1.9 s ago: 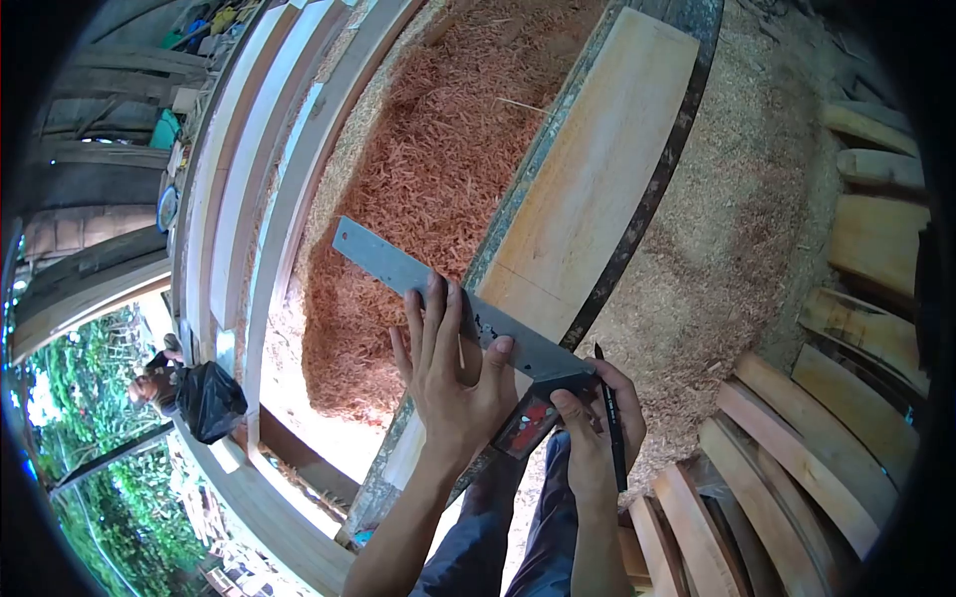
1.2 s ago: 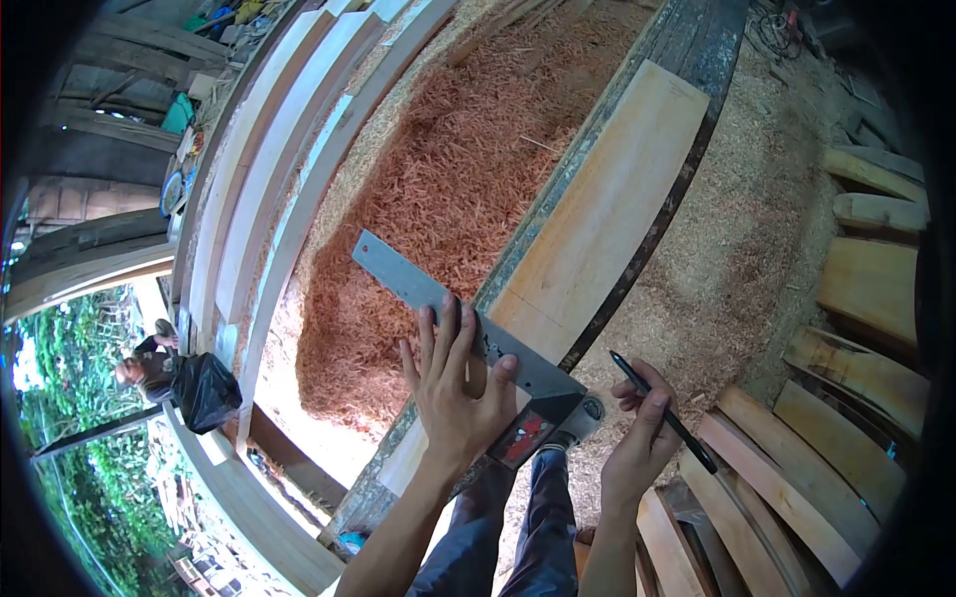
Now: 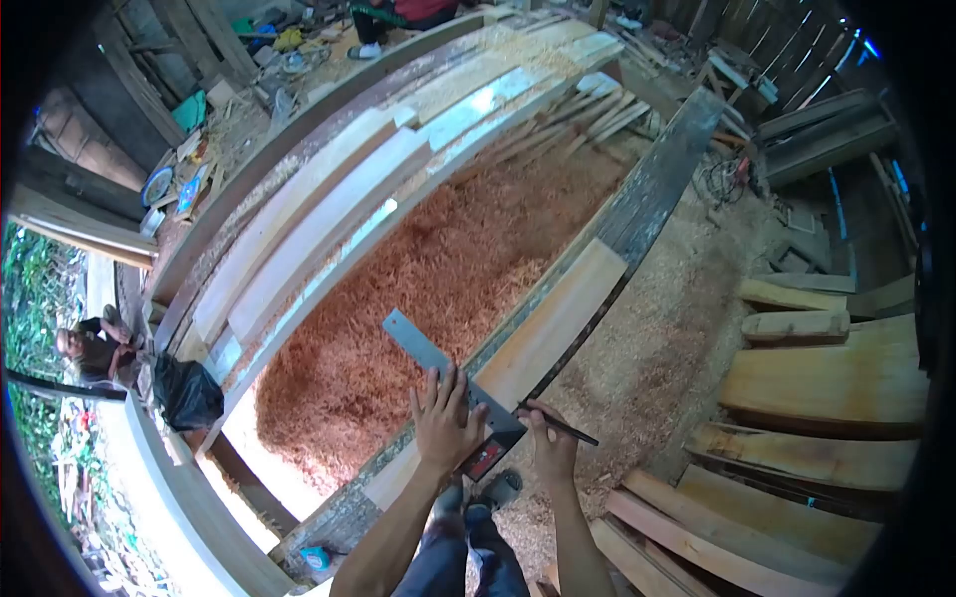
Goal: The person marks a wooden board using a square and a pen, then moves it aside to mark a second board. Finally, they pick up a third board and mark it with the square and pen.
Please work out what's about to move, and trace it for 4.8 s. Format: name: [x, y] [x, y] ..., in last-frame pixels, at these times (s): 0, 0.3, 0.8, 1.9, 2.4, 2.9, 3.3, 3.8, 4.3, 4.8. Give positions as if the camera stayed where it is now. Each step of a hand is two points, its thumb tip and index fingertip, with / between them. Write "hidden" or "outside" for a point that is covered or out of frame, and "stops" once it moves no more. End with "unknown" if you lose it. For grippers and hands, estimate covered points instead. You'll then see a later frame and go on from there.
metal try square: [466, 388] [466, 389] [466, 387] [454, 381] [457, 380] [471, 388] [477, 392] [487, 402] [476, 402] [445, 431]
black pen: [557, 424] [554, 421] [558, 401] [518, 385] [518, 390] [564, 437] [527, 450] [515, 458] [510, 457] [477, 496]
left hand: [484, 408]/[462, 373] [481, 410]/[459, 375] [482, 406]/[461, 372] [482, 407]/[460, 372] [481, 407]/[460, 372] [481, 406]/[462, 372] [485, 407]/[468, 375] [485, 407]/[469, 377] [457, 393]/[436, 378] [421, 411]/[420, 406]
right hand: [538, 412]/[531, 404] [532, 410]/[527, 402] [530, 399]/[524, 392] [493, 382]/[488, 373] [495, 385]/[491, 377] [545, 432]/[540, 420] [519, 435]/[528, 424] [513, 442]/[524, 433] [509, 442]/[519, 432] [477, 478]/[491, 467]

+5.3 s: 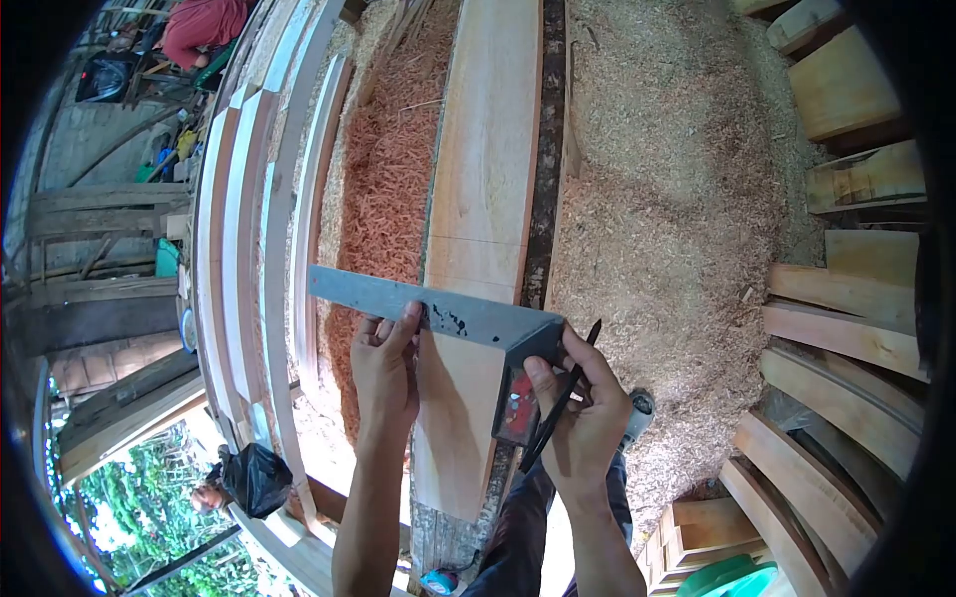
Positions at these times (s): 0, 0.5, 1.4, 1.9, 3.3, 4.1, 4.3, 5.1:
metal try square: [451, 315] [451, 308] [432, 304] [400, 301] [419, 302] [431, 301] [441, 306] [443, 303]
black pen: [562, 400] [562, 393] [572, 390] [574, 317] [581, 374] [560, 394] stops
left hand: [411, 306]/[401, 297] [410, 300]/[403, 292] [522, 395]/[479, 314] [492, 376]/[468, 312] [476, 374]/[475, 313] [505, 381]/[481, 312] stops
right hand: [529, 368]/[556, 333] [530, 358]/[557, 326] [530, 358]/[554, 325] [513, 299]/[516, 288] [507, 371]/[554, 302] [521, 373]/[564, 318] stops

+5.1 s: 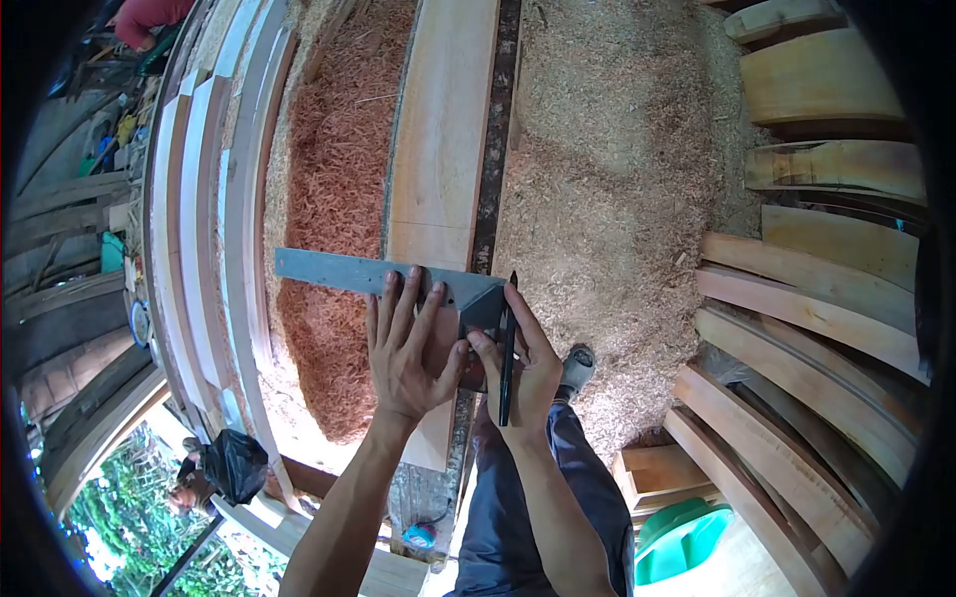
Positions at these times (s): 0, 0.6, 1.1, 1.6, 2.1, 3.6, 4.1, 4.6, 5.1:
metal try square: [406, 281] [392, 279] [383, 278] [370, 277] [368, 276] [405, 292] [442, 390] [565, 574] [682, 488]
black pen: [508, 351] [503, 362] [535, 349] [509, 295] [494, 293] [517, 343] [574, 398] [723, 575] [749, 553]
left hand: [461, 340]/[437, 283] [436, 336]/[435, 287] [449, 335]/[434, 285] [445, 334]/[433, 288] [444, 333]/[433, 286] [441, 329]/[434, 287] [435, 428]/[420, 398] [412, 556]/[413, 538] [494, 551]/[488, 529]
right hand: [476, 339]/[507, 290] [472, 362]/[507, 298] [520, 325]/[536, 287] [454, 283]/[458, 273] [445, 282]/[449, 272] [486, 322]/[501, 302] [532, 411]/[541, 390] [678, 591]/[681, 572] [817, 416]/[819, 388]

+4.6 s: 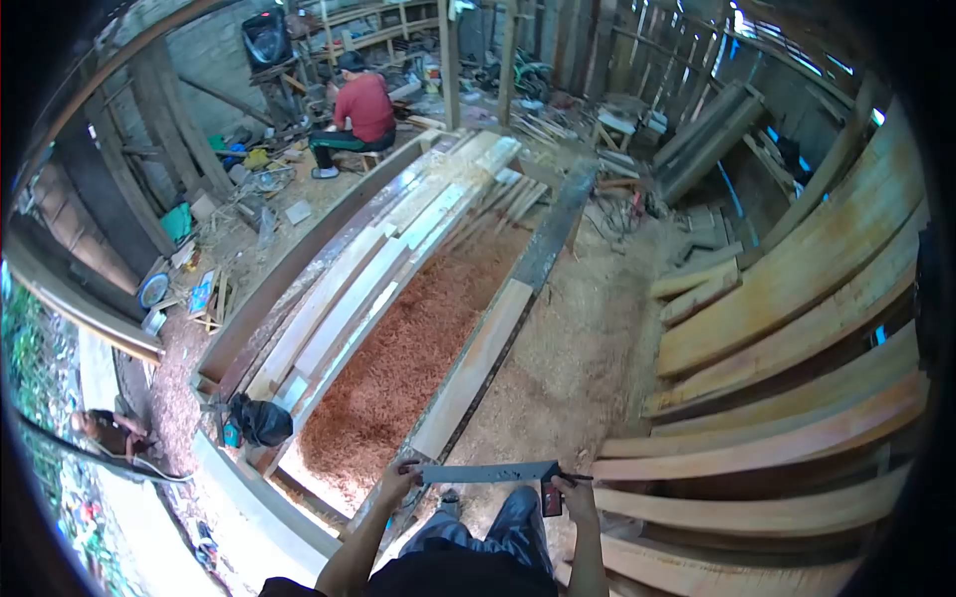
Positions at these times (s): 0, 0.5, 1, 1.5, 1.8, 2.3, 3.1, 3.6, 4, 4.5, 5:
metal try square: [500, 473] [546, 425] [499, 345] [483, 287] [502, 301] [536, 321] [456, 411] [434, 434] stops
black pen: [575, 478] [563, 408] [547, 336] [530, 270] [519, 285] [544, 309] [461, 396] [439, 420] [437, 422] stops
left hand: [419, 471]/[420, 466] [474, 452]/[471, 449] [511, 340]/[504, 349] [480, 303]/[491, 300] [493, 328]/[495, 328] [559, 348]/[553, 353] [487, 428]/[483, 427] [460, 441]/[459, 443] stops
right hand: [553, 479]/[553, 476] [596, 412]/[594, 403] [531, 339]/[521, 327] [511, 275]/[501, 271] [516, 301]/[494, 301] [540, 313]/[535, 326] [451, 398]/[448, 413] [434, 421]/[428, 433] [432, 424]/[428, 435] stops

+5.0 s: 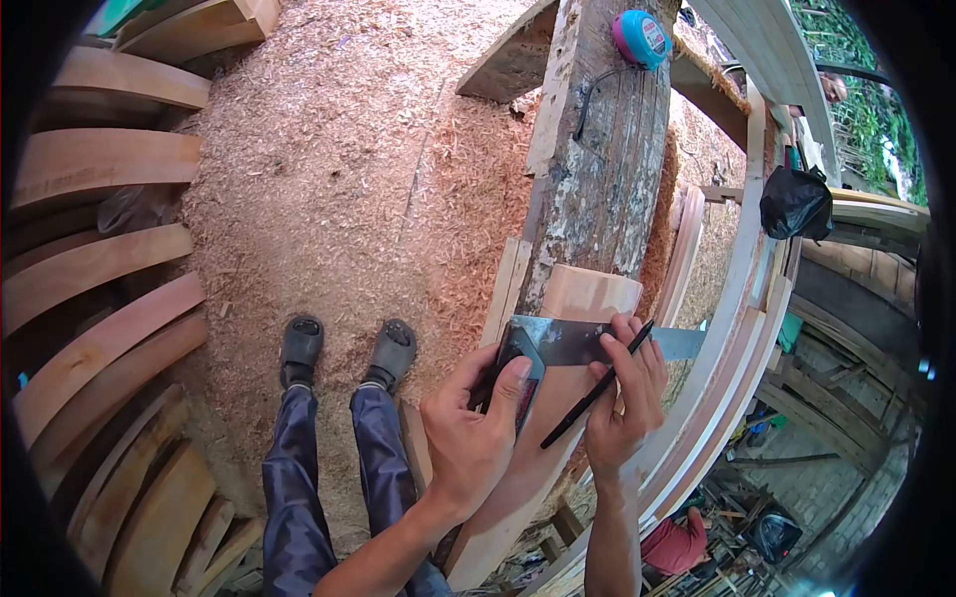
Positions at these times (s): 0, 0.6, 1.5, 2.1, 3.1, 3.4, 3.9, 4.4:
metal try square: [586, 342] [591, 342] [597, 342] [610, 343] [612, 345] [598, 345] stops
black pen: [599, 385] [605, 385] [619, 380] [634, 358] [641, 379] [617, 379] [675, 401] [629, 369]
right hand: [607, 365]/[608, 334] [614, 364]/[615, 334] [634, 374]/[625, 333] [654, 365]/[657, 314] [636, 361]/[666, 337] [616, 368]/[639, 345] [649, 334]/[652, 314] [637, 374]/[647, 326]

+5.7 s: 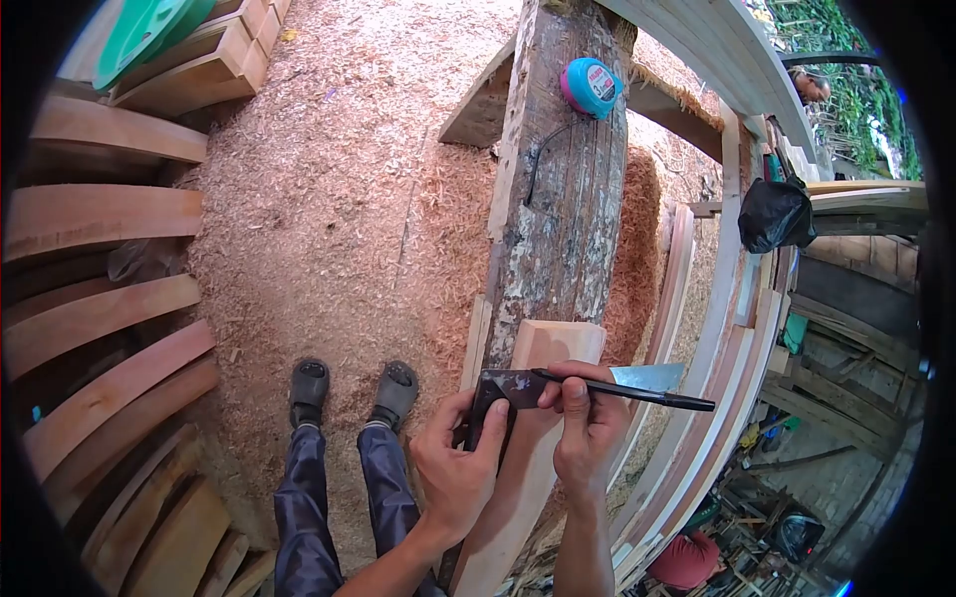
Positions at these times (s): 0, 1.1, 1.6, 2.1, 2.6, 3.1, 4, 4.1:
black pen: [626, 391] [667, 396] [593, 428] [562, 434] [565, 429] [630, 418] [620, 403] [620, 403]
right hand: [570, 379]/[554, 365] [620, 378]/[607, 372] [586, 398]/[597, 375] [575, 423]/[576, 392] [577, 416]/[579, 385] [594, 398]/[594, 374] [567, 390]/[565, 378] [571, 389]/[567, 379]

